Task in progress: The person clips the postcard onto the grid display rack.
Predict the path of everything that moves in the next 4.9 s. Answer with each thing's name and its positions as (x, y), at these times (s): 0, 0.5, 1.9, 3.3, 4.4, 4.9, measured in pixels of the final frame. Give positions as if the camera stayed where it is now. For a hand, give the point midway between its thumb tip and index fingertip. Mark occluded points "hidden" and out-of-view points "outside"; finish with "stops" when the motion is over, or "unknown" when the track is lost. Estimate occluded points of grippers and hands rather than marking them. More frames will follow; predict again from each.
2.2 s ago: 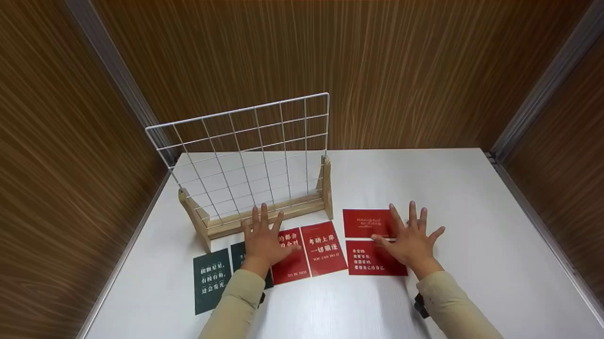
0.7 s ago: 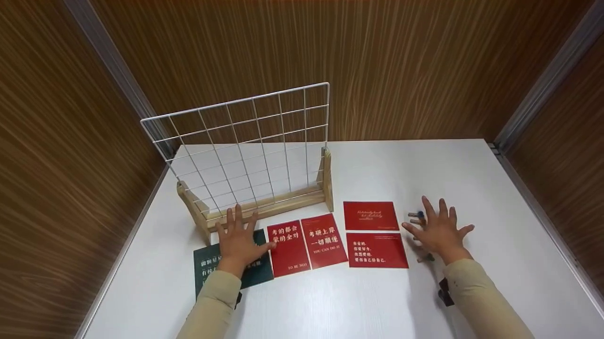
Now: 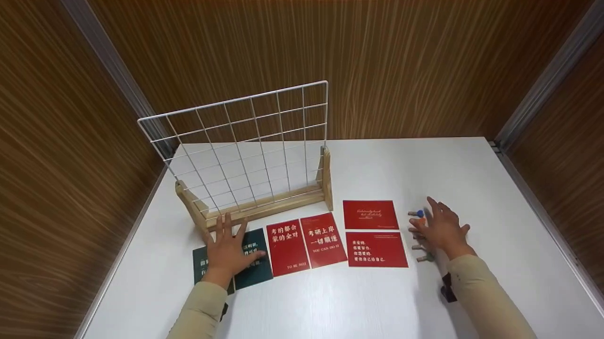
left hand: (260, 232) (256, 238) (233, 249) (208, 250) stops

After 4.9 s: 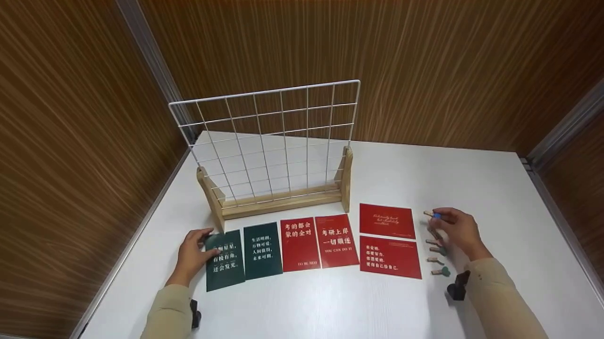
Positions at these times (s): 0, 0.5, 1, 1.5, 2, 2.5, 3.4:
dark green postcard with three lines of text: (225, 260) (224, 261) (221, 256) (223, 247) (236, 240) (253, 228) (288, 201)
wooden clip with blue decoration: (433, 215) (432, 210) (431, 205) (433, 198) (429, 192) (420, 184) (410, 161)
left hand: (221, 237) (215, 234) (211, 230) (216, 225) (229, 216) (245, 204) (280, 177)
right hand: (438, 214) (436, 207) (435, 200) (438, 191) (434, 185) (428, 179) (417, 158)

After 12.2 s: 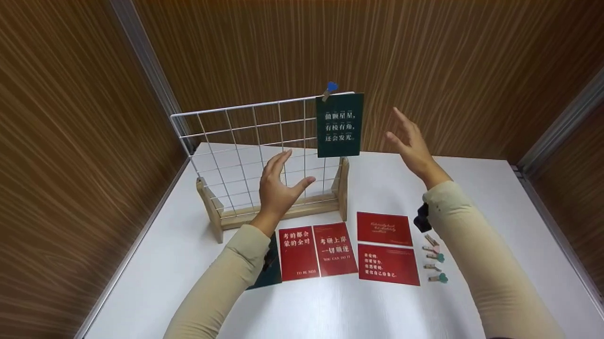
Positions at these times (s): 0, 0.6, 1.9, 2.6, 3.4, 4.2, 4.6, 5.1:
left hand: (308, 162) (299, 183) (274, 223) (266, 231) (260, 233) (257, 236) stops
right hand: (396, 121) (413, 145) (429, 196) (431, 221) (434, 234) stops

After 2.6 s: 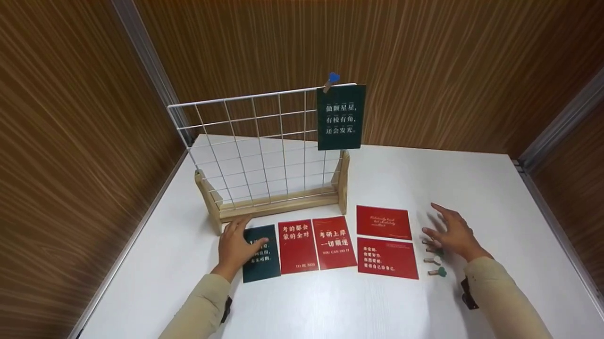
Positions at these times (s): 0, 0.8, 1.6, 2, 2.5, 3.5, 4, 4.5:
dark green postcard with four lines of text: (261, 253) (261, 253) (261, 253) (261, 253) (261, 253) (262, 255) (258, 250) (264, 234)
small wooden clip: (429, 233) (429, 233) (429, 233) (427, 232) (428, 230) (429, 226) (428, 216) (426, 202)
left hand: (265, 224) (259, 226) (256, 229) (257, 231) (257, 231) (252, 228) (250, 223) (256, 207)
right hand: (431, 215) (433, 228) (433, 231) (432, 230) (431, 227) (433, 224) (431, 216) (430, 202)

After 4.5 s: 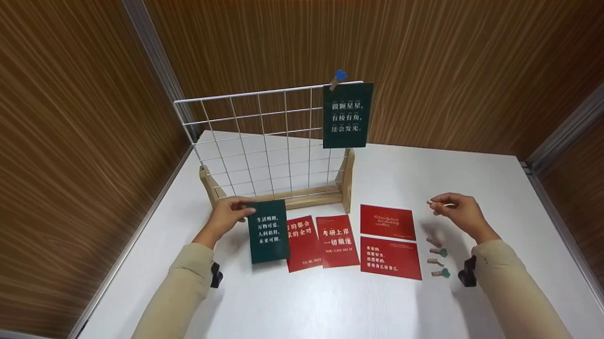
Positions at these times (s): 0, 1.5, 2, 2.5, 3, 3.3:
dark green postcard with four lines of text: (268, 232) (292, 194) (298, 183) (304, 171) (306, 159) (308, 148)
small wooden clip: (431, 202) (411, 167) (410, 148) (405, 127) (400, 107) (395, 94)
left hand: (260, 204) (285, 163) (291, 152) (297, 138) (298, 127) (300, 117)
right hand: (435, 202) (420, 164) (420, 145) (416, 124) (412, 104) (407, 91)

